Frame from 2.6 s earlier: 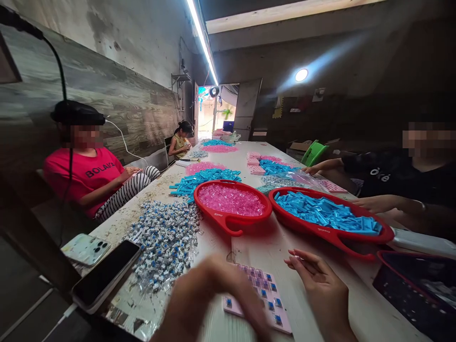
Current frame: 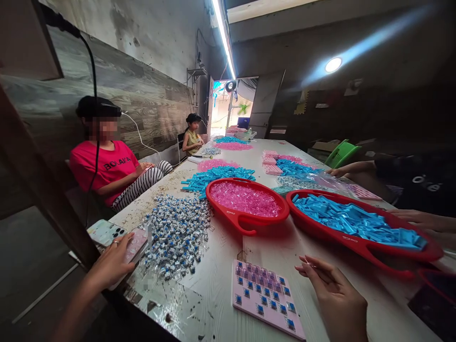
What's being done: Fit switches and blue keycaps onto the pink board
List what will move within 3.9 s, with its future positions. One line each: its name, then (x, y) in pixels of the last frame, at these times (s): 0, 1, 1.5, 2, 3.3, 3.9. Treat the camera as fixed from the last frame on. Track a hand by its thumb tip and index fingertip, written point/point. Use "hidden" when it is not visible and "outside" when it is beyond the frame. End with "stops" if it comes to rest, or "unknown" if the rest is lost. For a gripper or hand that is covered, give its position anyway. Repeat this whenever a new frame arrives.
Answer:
smartphone in pink case: (133, 245) (135, 240) (133, 224) (118, 219) hidden (175, 188)
left hand: (131, 261)/(131, 234) (133, 254)/(129, 228) (114, 231)/(144, 212) (117, 224)/(135, 210) (153, 226)/(156, 225) (143, 228)/(151, 223)
right hand: (303, 263)/(305, 257) (279, 279)/(279, 278) (203, 246)/(203, 238) (133, 238)/(133, 228) unknown

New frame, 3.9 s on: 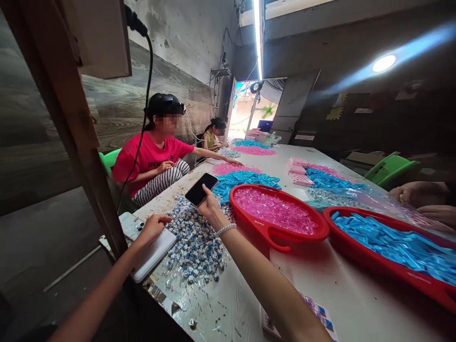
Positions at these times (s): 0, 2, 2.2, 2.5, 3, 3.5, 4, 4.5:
smartphone in pink case: (201, 189) (204, 195) (206, 190) (210, 182) (196, 186) (194, 188) (193, 188) (154, 217)
left hand: (166, 225)/(174, 222) (189, 211)/(189, 217) (187, 214)/(188, 219) (185, 208)/(187, 214) (183, 201)/(186, 209) (183, 200)/(186, 209) (183, 200)/(185, 210) (133, 246)/(129, 230)
right hand: (202, 184)/(200, 184) (193, 188)/(204, 190) unknown

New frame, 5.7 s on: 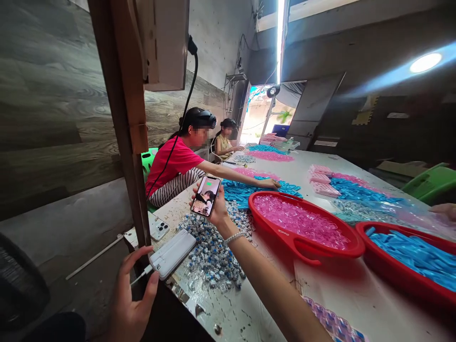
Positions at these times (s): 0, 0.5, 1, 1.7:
smartphone in pink case: (206, 196) (202, 194) (170, 254) (173, 252)
white power bank: (173, 253) (171, 253) (157, 268) (171, 266)
left hand: (154, 269)/(145, 249) (149, 270)/(141, 250) (160, 270)/(154, 251) (168, 272)/(162, 252)
right hand: (220, 184)/(199, 184) (215, 182)/(191, 188) (179, 268)/(164, 242) (179, 242)/(182, 200)

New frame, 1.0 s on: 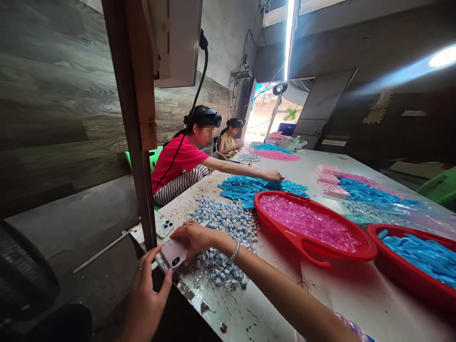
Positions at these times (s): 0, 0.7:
white power bank: (165, 265) (177, 264)
right hand: (185, 266)/(169, 239) (185, 240)/(188, 198)

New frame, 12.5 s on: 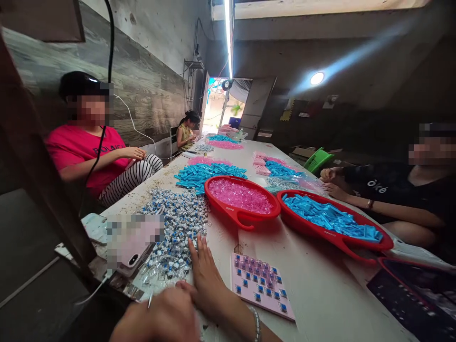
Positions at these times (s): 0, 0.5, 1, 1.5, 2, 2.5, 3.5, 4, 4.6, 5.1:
right hand: (184, 283)/(190, 240) (185, 275)/(195, 238) (186, 246)/(199, 223) (228, 214)/(222, 209) (241, 206)/(240, 205) (267, 220)/(264, 217) (286, 268)/(282, 268) stops

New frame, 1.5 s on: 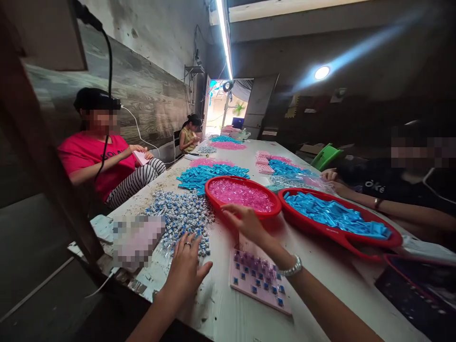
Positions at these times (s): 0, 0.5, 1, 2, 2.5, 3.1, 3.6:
left hand: (206, 257)/(200, 235) (277, 284)/(278, 267) (240, 263)/(248, 253) (251, 269)/(255, 269) (257, 280)/(251, 271) (263, 279)/(248, 267) (250, 278)/(245, 259)
right hand: (224, 212)/(219, 208) (240, 205)/(239, 204) (264, 217)/(260, 214) (284, 265)/(280, 264) stops

